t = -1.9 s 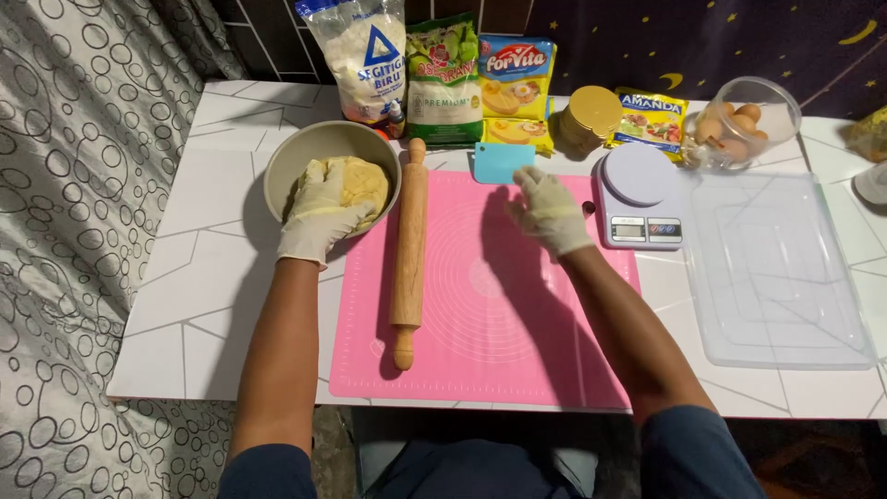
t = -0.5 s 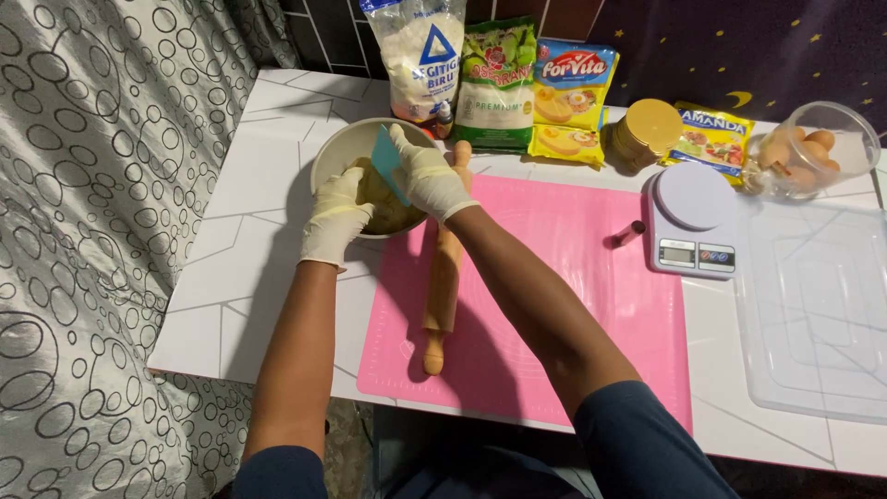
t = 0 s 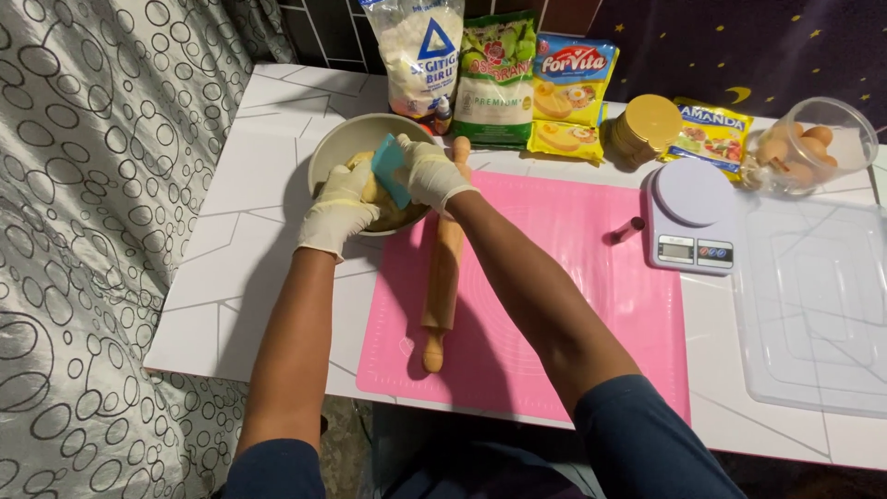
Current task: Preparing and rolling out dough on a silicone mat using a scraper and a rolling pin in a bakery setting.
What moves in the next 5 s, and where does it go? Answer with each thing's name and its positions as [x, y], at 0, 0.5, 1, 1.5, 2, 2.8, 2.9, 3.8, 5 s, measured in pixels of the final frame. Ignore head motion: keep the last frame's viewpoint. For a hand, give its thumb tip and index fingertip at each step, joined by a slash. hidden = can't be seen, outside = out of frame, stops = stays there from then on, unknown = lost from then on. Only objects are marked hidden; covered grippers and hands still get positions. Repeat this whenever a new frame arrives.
large lump of yellow dough: [369, 190] [386, 191] [383, 194] [382, 200] [376, 220] [360, 217] [364, 219] [277, 263] [321, 275]
blue plastic dough scraper: [392, 171] [410, 142] [423, 146] [416, 139] [394, 152] [358, 139] [362, 137] [396, 112] [427, 231]
gray mixing bowl: [371, 175] [371, 175] [374, 180] [372, 185] [361, 207] [332, 197] [336, 196] [334, 149] [337, 180]
left hand: [377, 210]/[373, 163] [397, 226]/[373, 149] [412, 220]/[377, 166] [396, 214]/[371, 161] [386, 237]/[366, 193] [380, 250]/[353, 204] [379, 249]/[355, 212] [295, 266]/[211, 265] [330, 281]/[257, 265]
right hand: [458, 135]/[397, 159] [423, 147]/[420, 99] [421, 168]/[441, 147] [429, 148]/[446, 150] [427, 138]/[443, 143] [401, 143]/[434, 152] [403, 141]/[436, 151] [455, 122]/[435, 139] [421, 234]/[425, 236]

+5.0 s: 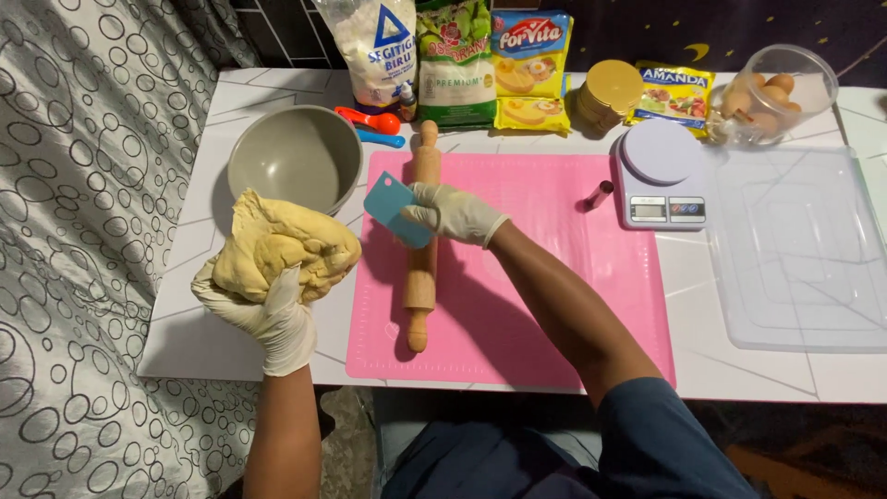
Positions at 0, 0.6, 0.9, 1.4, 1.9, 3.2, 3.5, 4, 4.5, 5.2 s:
large lump of yellow dough: [286, 252] [371, 200] [425, 162] [412, 187] [411, 190] [414, 194] [414, 194] [414, 194] [414, 194] [404, 195]
blue plastic dough scraper: [398, 209] [497, 171] [513, 178] [511, 179] [505, 164] [524, 169] [524, 172] [518, 171] [498, 200] [445, 200]
wooden rolling pin: [421, 238] [478, 237] [487, 235] [487, 235] [487, 235] [363, 237] [346, 225] [345, 249] [344, 255] [348, 257]
left hand: [302, 263]/[226, 252] [379, 210]/[333, 196] [433, 172]/[419, 161] [418, 226]/[417, 210] [428, 228]/[407, 192] [386, 269]/[350, 242] [366, 257]/[333, 230] [367, 270]/[331, 247] [364, 274]/[326, 246] [389, 207]/[391, 180]
right hand: [391, 211]/[397, 214] [483, 164]/[505, 165] [514, 175]/[535, 182] [514, 176]/[536, 184] [494, 162]/[512, 162] [523, 169]/[541, 175] [523, 172]/[541, 178] [509, 176]/[511, 167] [505, 209]/[500, 195] [467, 204]/[450, 175]

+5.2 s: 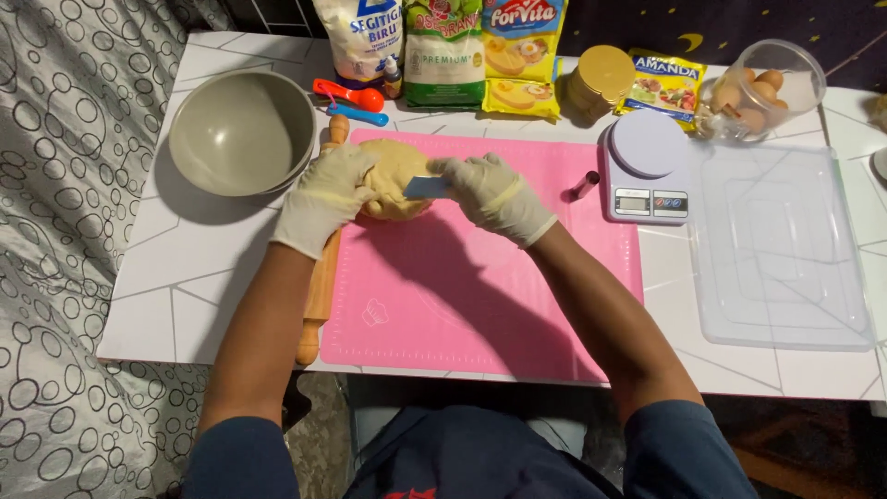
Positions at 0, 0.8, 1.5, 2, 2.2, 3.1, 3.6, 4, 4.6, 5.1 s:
blue plastic dough scraper: [430, 187] [400, 216] [422, 219] [387, 220] [385, 227] [409, 227] [383, 226] [397, 256] [413, 214] [436, 237]
small portion of dough: hidden hidden hidden hidden hidden hidden hidden hidden [400, 241] [415, 253]
left hand: [371, 191]/[374, 162] [407, 193]/[391, 158] [393, 208]/[387, 158] [389, 209]/[385, 162] [393, 215]/[391, 164] [390, 210]/[389, 158] [386, 214]/[384, 155] stops
right hand: [452, 192]/[435, 161] [407, 208]/[416, 222] [444, 217]/[430, 213] [396, 211]/[398, 212] [399, 211]/[384, 214] [443, 221]/[424, 219] [391, 227]/[393, 224] [411, 250]/[404, 246] [436, 212]/[430, 212] [452, 225]/[447, 229]

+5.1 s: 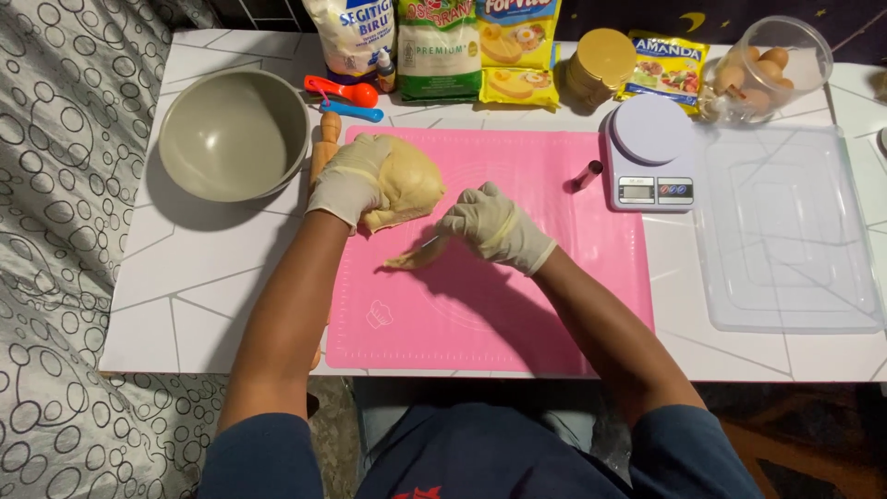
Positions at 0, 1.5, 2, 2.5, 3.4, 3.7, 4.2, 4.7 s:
blue plastic dough scraper: [438, 238] [424, 174] stops
small portion of dough: [417, 255] [616, 138] [702, 158] [694, 177] [692, 145] [691, 130] [674, 123] [663, 125]
left hand: [381, 217]/[380, 163] [388, 207]/[383, 159] [396, 212]/[385, 169] [397, 202]/[386, 164] [401, 190]/[386, 154] [388, 187]/[374, 131] [394, 205]/[387, 165] [393, 200]/[386, 163]
right hand: [454, 225]/[449, 229] [596, 164]/[599, 126] [682, 183]/[689, 175] [679, 186]/[706, 176] [675, 157]/[697, 144] [669, 138]/[679, 140] [662, 121]/[679, 116] [659, 126]/[667, 117]

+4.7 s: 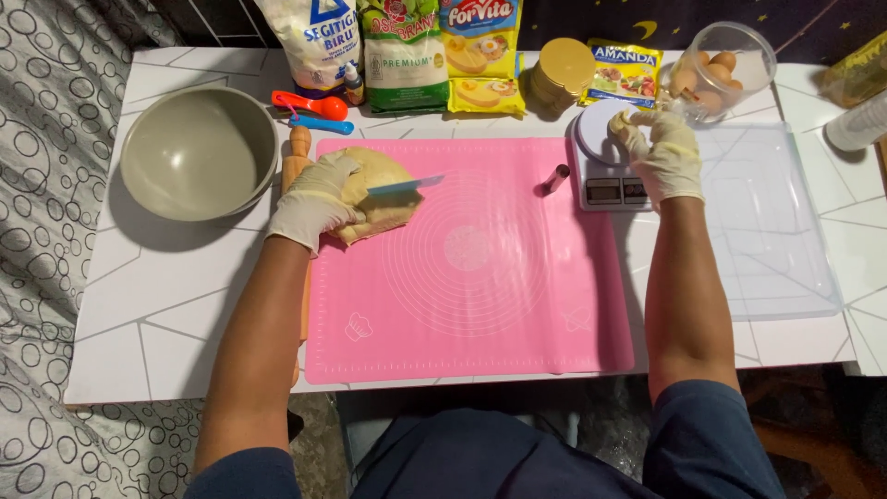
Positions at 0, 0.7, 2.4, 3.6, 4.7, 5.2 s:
large lump of yellow dough: [370, 194] [362, 195] [358, 193] [350, 204] [361, 197] [361, 197]
blue plastic dough scraper: [403, 186] [382, 194] [395, 232] [373, 183] stops
left hand: [367, 214]/[358, 177] [359, 215]/[352, 152] [299, 131]/[371, 160] [369, 181]/[361, 178] [357, 181]/[364, 164] [378, 183]/[358, 163]
right hand: [620, 131]/[627, 122] [399, 222]/[392, 186] [403, 208]/[400, 213] [390, 199]/[384, 181] [614, 95]/[611, 124] [606, 130]/[606, 139]

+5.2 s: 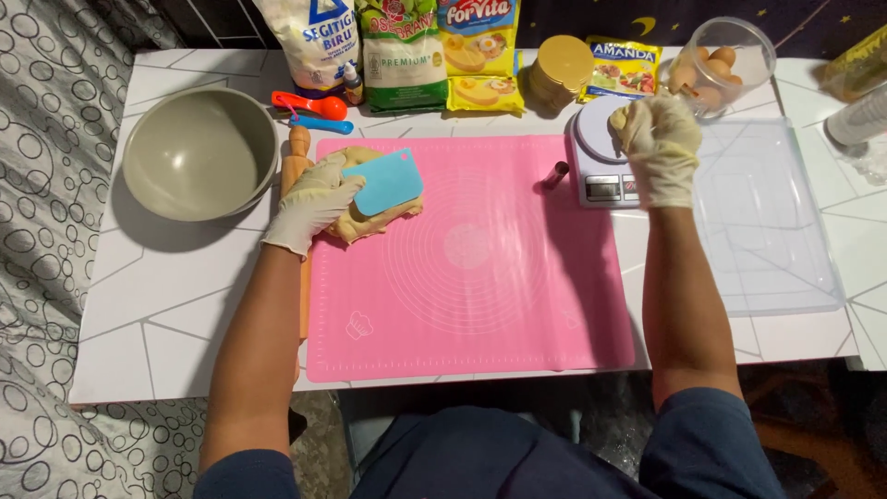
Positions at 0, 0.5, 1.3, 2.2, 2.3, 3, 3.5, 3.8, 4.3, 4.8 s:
blue plastic dough scraper: [383, 182] [384, 183] [384, 186] [391, 189] [397, 192] [451, 218] [455, 231] [445, 236] [403, 188] [380, 179]
tiny scrap of dough: [621, 122] [633, 132] [629, 121] [454, 229] [444, 235] [437, 243] [437, 243] [443, 237] [452, 230] hidden
left hand: [383, 182]/[362, 162] [380, 196]/[353, 163] [356, 203]/[379, 163] [390, 191]/[365, 181] [383, 192]/[360, 165] [424, 225]/[412, 194] [432, 217]/[424, 198] [420, 227]/[410, 220] [384, 200]/[378, 198] [369, 170]/[361, 177]
right hand: [610, 127]/[610, 136] [489, 280]/[492, 278] [621, 118]/[634, 129] [462, 232]/[455, 219] [452, 234]/[446, 216] [464, 236]/[458, 208] [455, 247]/[455, 216] [461, 245]/[452, 230] [471, 224]/[464, 216] [427, 226]/[433, 222]

